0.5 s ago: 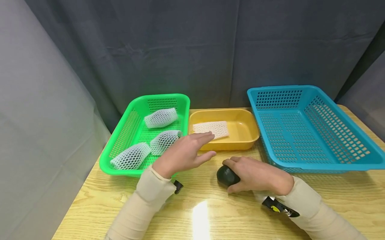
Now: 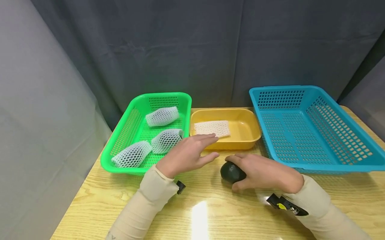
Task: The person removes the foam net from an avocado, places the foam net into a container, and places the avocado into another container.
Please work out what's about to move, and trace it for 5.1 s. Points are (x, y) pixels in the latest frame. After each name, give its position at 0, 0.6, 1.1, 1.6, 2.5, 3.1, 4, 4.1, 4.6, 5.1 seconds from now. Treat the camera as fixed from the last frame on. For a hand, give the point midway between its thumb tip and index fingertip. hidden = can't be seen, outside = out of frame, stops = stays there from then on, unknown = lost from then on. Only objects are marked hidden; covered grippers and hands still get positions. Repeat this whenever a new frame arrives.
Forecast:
dark green avocado: (233, 172) (236, 168) (241, 162) (248, 156) (265, 144) (278, 136) (287, 138) (287, 139) (285, 144) (284, 148)
right hand: (233, 172) (235, 167) (239, 162) (245, 157) (261, 145) (273, 137) (281, 140) (281, 141) (280, 144) (281, 148)

